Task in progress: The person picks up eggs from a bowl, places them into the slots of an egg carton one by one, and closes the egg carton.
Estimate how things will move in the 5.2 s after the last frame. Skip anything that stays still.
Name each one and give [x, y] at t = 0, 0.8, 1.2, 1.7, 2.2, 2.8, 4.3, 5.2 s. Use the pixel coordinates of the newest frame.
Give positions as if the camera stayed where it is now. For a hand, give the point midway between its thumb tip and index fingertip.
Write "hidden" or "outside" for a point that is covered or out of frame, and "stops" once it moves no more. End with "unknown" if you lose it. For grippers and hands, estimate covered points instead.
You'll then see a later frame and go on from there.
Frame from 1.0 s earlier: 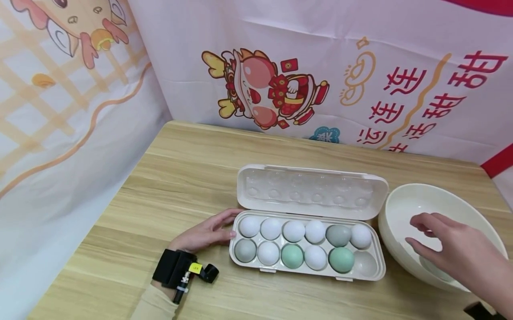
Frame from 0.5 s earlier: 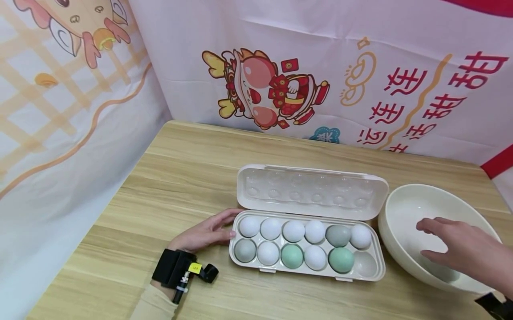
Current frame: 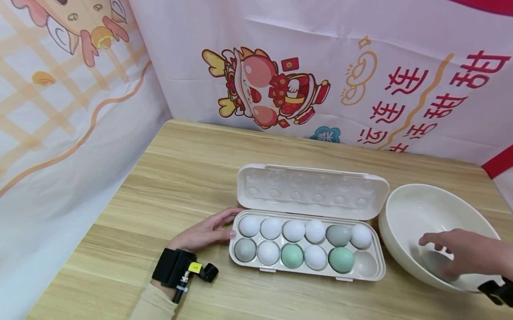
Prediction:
grey-green egg: [438, 264] [437, 262] [436, 254] [431, 245] [426, 240] [408, 250] [365, 265] [362, 262]
right hand: [424, 258] [429, 260] [426, 252] [417, 248] [413, 246] [396, 255] [360, 268] [363, 260]

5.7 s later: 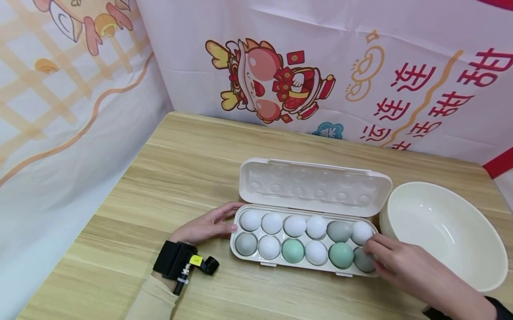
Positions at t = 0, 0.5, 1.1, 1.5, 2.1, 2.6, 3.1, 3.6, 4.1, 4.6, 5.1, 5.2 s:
white plastic egg carton lid: [315, 188] [315, 188] [315, 188] [315, 188] [315, 188] [315, 188] [315, 188] [314, 187] [314, 187] [315, 191] [311, 199] [310, 206]
right hand: [365, 258] [361, 255] [346, 236] [348, 220] [352, 198] [363, 188] [362, 183] [356, 186] [360, 190] [370, 205] [376, 221] [377, 226]

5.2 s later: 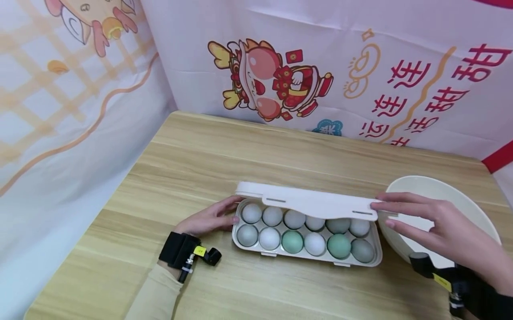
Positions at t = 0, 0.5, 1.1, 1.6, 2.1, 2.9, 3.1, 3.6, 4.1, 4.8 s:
white plastic egg carton lid: [309, 199] [308, 216] [311, 225] [310, 230] stops
left hand: [239, 208] [236, 201] [238, 200] [240, 204] [242, 210] [247, 218] [247, 218] [253, 223] [255, 224] [257, 227]
right hand: [373, 217] [370, 238] [370, 256] [363, 265] stops

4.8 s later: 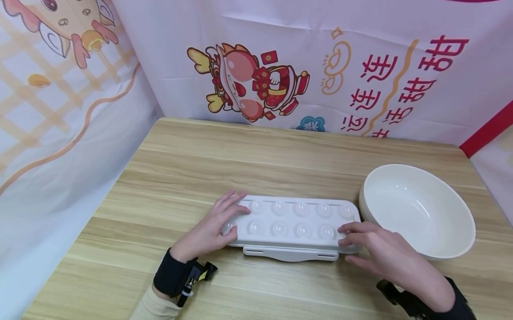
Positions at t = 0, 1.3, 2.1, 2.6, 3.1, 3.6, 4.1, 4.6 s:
left hand: [239, 223] [251, 229] [257, 228] stops
right hand: [339, 253] [338, 254] [334, 253] [333, 254] [333, 253] [312, 246] [279, 241] [282, 237]

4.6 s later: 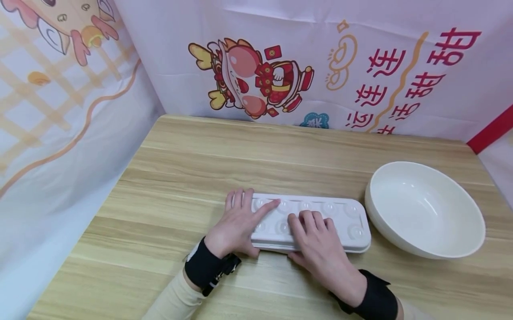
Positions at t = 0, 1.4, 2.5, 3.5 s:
right hand: [287, 237] [334, 248] [335, 245] [336, 243]

